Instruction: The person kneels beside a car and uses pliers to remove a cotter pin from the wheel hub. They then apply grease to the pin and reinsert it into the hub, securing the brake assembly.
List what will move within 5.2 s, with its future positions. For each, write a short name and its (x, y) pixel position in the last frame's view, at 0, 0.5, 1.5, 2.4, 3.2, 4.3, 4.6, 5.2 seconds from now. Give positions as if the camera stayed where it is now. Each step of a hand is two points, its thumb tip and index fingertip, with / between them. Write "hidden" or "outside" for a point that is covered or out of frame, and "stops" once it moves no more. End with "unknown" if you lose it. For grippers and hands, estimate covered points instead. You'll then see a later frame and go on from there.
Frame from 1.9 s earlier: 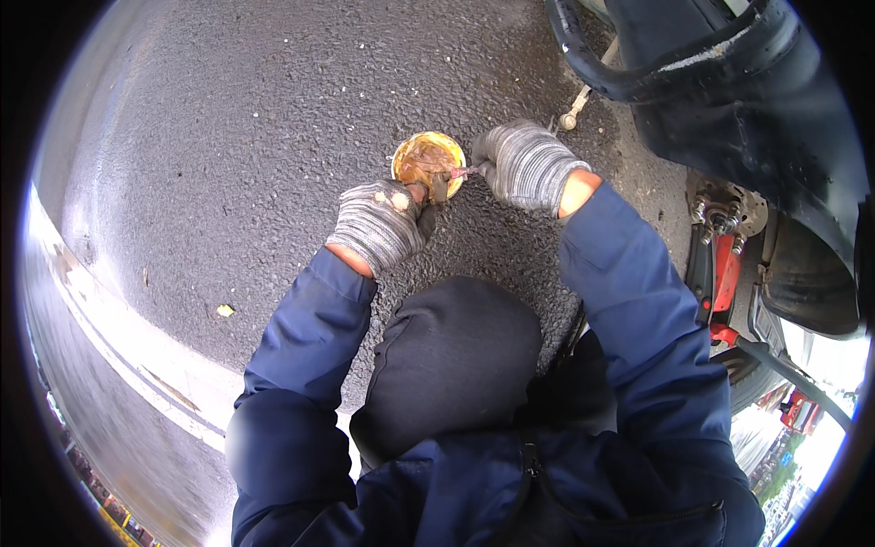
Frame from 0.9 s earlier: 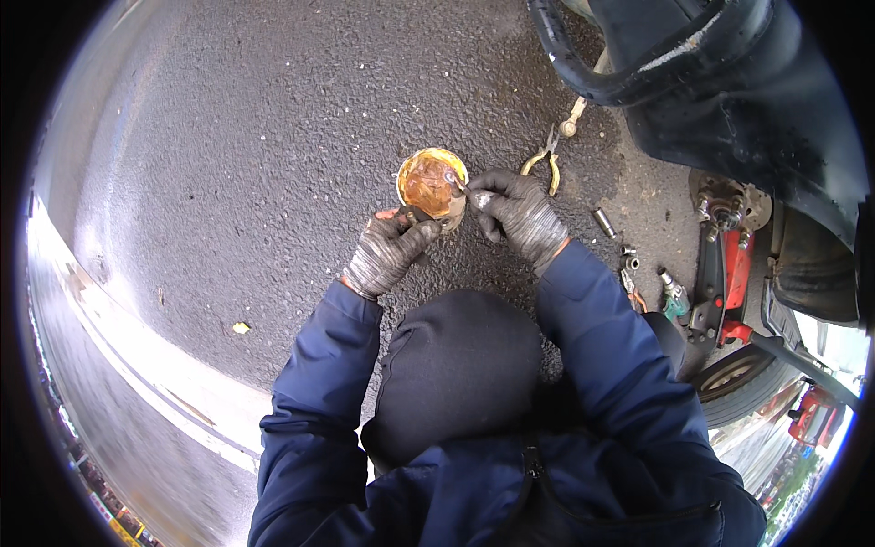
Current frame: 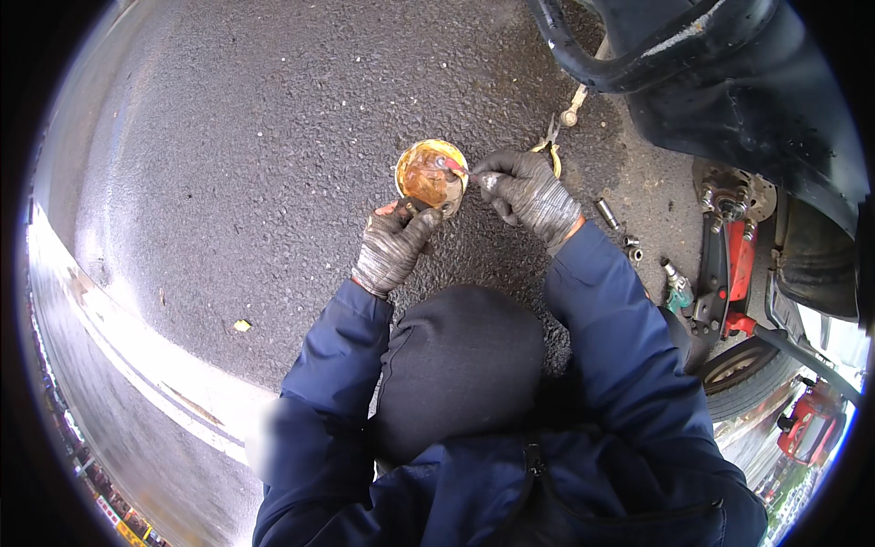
metal caliper bracket with slide pins: (437, 201) (435, 200) (398, 184) (701, 272) (748, 318) (756, 325) stops
left hand: (436, 215)/(438, 216) (416, 208)/(426, 221) (390, 203)/(402, 213) unknown
right hand: (482, 179)/(474, 180) (492, 170)/(490, 166) (439, 181)/(442, 182) (690, 278)/(672, 287) (749, 326)/(725, 314) (756, 327)/(740, 323) (765, 329)/(747, 322) (754, 337)/(738, 326)

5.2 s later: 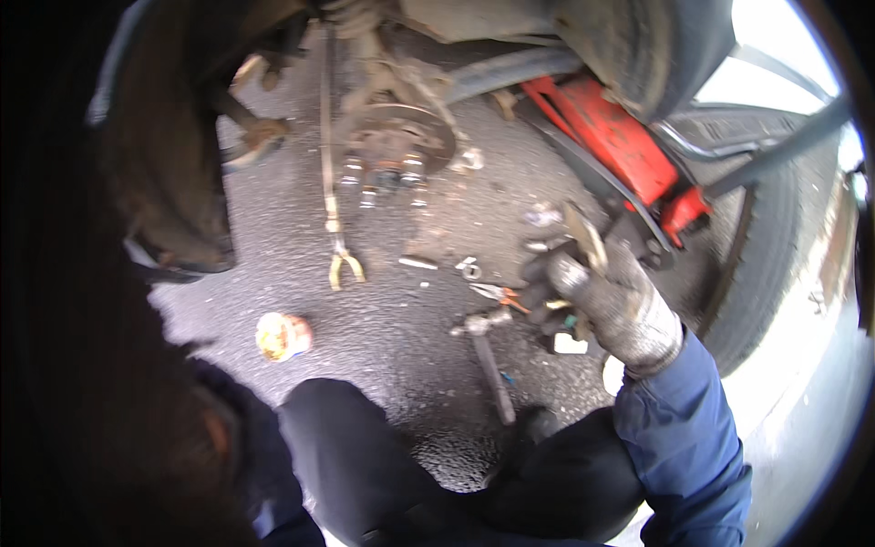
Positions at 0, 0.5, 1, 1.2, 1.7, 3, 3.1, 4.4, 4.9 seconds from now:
metal caliper bracket with slide pins: (584, 243) (584, 241) (594, 224) (579, 226) (581, 190) (609, 149) (606, 145) (539, 119) (540, 134)
silver brake caliper: (468, 159) (468, 159) (468, 159) (468, 159) (468, 159) (514, 96) (517, 96) (519, 112) (520, 127)
left hand: (125, 301)/(112, 211) (220, 344)/(195, 273) (352, 260)/(337, 192) (517, 225)/(511, 201) (488, 200)/(447, 195) (444, 46)/(513, 86) (447, 45)/(517, 85) (499, 88)/(534, 105) (491, 90)/(515, 103)
right hand: (554, 269)/(537, 273) (555, 254)/(533, 268) (561, 240)/(558, 257) (556, 251)/(558, 242) (562, 199)/(564, 203) (576, 174)/(596, 147) (571, 171)/(595, 143) (500, 135)/(529, 145) (508, 147)/(539, 153)

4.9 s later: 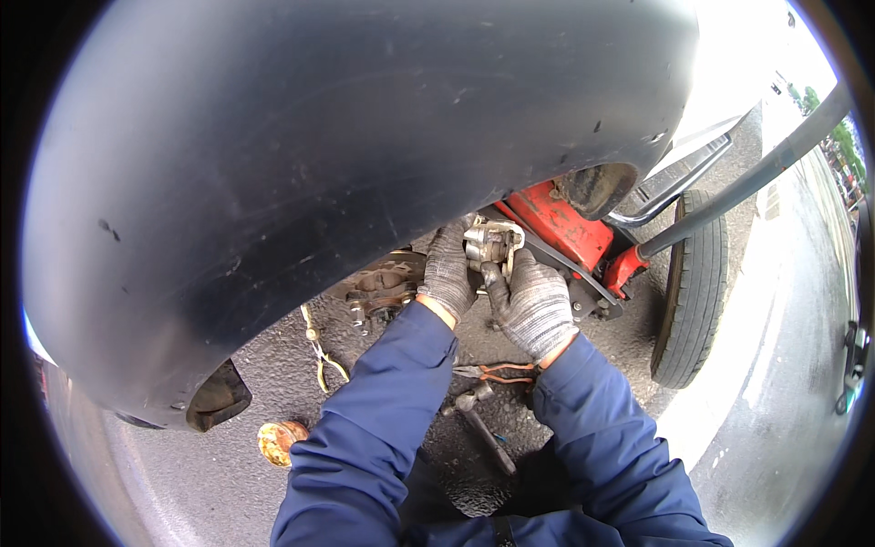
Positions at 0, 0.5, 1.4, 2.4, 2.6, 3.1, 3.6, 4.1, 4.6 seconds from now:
metal caliper bracket with slide pins: (510, 254) (508, 247) (510, 258) (501, 272) (510, 274) (513, 277) (515, 279) (508, 284) (499, 289)
left hand: (460, 211)/(479, 218) (471, 216)/(471, 213) (465, 220)/(469, 221) (479, 224)/(478, 222) stops
right hand: (486, 272)/(510, 269) (497, 259)/(501, 258) (493, 270)/(496, 258) (488, 275)/(492, 254) (493, 255)/(489, 262) (491, 266)/(490, 270) (493, 256)/(495, 278) (526, 227)/(526, 221) (493, 295)/(502, 267)

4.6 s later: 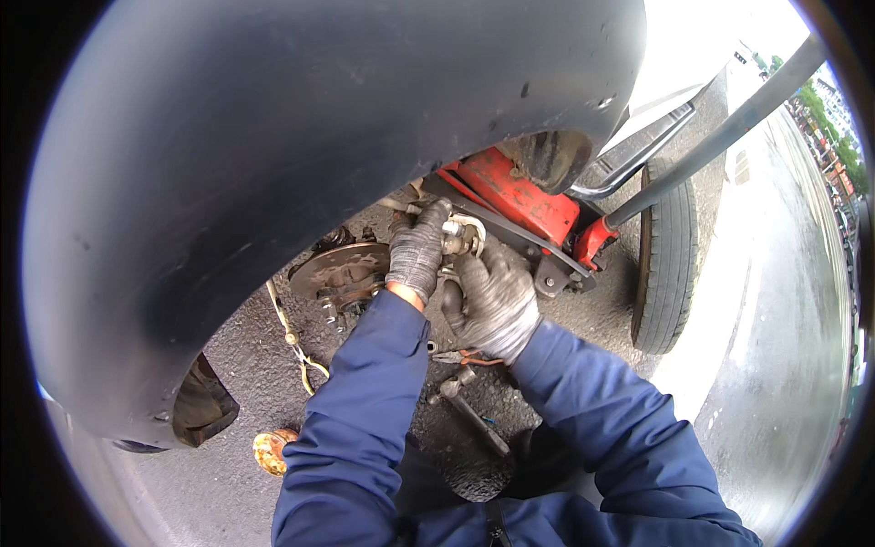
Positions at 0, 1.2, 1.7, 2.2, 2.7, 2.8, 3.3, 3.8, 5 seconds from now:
metal caliper bracket with slide pins: (465, 271) (466, 205) (475, 257) (474, 264) (485, 251) (488, 255) (471, 223) (473, 225) (498, 225)
silver brake caliper: (459, 237) (449, 251) (441, 259) (441, 260) (446, 266) (447, 266) (453, 265) (452, 266) (445, 261)
left hand: (442, 205)/(441, 209) (433, 221)/(431, 225) (437, 222)/(434, 228) (440, 227)/(433, 229) (443, 227)/(439, 231) (444, 227)/(440, 231) (442, 228)/(444, 229) (444, 233)/(441, 234) (432, 226)/(432, 231)
right hand: (460, 277)/(466, 249) (458, 179)/(462, 210) (457, 230)/(453, 233) (460, 242)/(456, 235) (470, 234)/(470, 235) (471, 239)/(471, 242) (470, 207)/(475, 212) (474, 224)/(474, 225) (478, 208)/(482, 214)

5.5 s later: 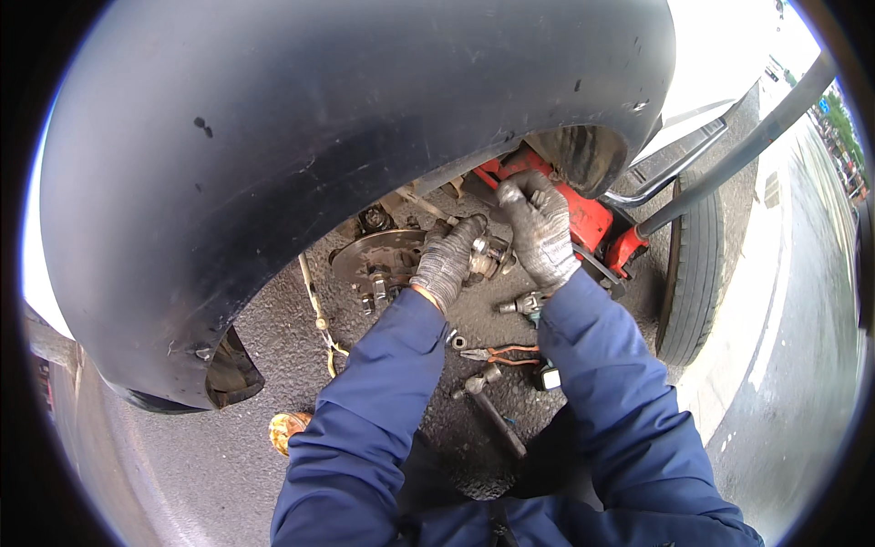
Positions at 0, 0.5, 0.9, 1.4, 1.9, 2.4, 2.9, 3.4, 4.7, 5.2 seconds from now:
metal caliper bracket with slide pins: (517, 226) (521, 198) (516, 224) (513, 208) (515, 214) (512, 232) (514, 240) (569, 266) (506, 190) (483, 187)
silver brake caliper: (487, 254) (485, 253) (489, 256) (488, 260) (484, 262) (485, 264) (482, 267) (486, 261) (462, 242) (451, 242)
left hand: (476, 219)/(472, 222) (480, 218)/(474, 223) (480, 217)/(476, 226) (472, 216)/(478, 226) (474, 220)/(473, 226) (480, 223)/(479, 230) (478, 230)/(478, 234) (478, 219)/(477, 230) (455, 229)/(445, 210) (463, 242)/(439, 210)
right hand: (502, 188)/(505, 197) (507, 178)/(505, 197) (510, 255)/(509, 222) (496, 245)/(493, 223) (491, 238)/(494, 232) (487, 239)/(494, 234) (494, 245)/(500, 240) (542, 245)/(546, 254) (500, 202)/(497, 196) (475, 198)/(477, 187)

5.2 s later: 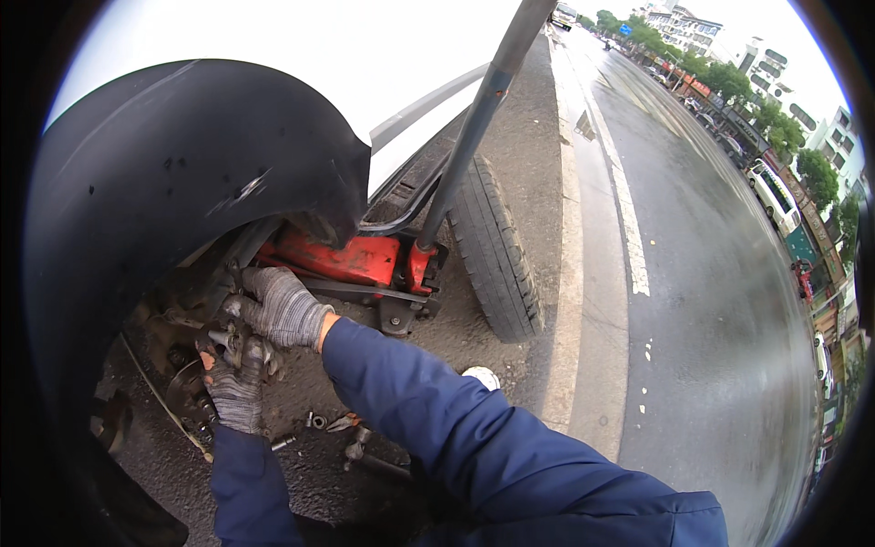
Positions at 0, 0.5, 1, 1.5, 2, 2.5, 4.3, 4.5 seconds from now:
metal caliper bracket with slide pins: (238, 290) (237, 297) (236, 306) (243, 299) (262, 281) (263, 288) (276, 294) (283, 290)
silver brake caliper: (243, 347) (206, 358) (252, 348) (253, 338) stops
left hand: (251, 343)/(222, 322) (245, 346)/(225, 327) (269, 343)/(215, 320) (284, 349)/(214, 322) (292, 358)/(234, 320) (285, 364)/(243, 335) (282, 356)/(252, 322) (283, 357)/(246, 320)
right hand: (232, 305)/(236, 290) (218, 337)/(220, 316) (219, 323)/(231, 310) (240, 315)/(248, 305) (241, 300)/(260, 312) (245, 310)/(255, 314) (252, 298)/(261, 311) (258, 297)/(262, 307)

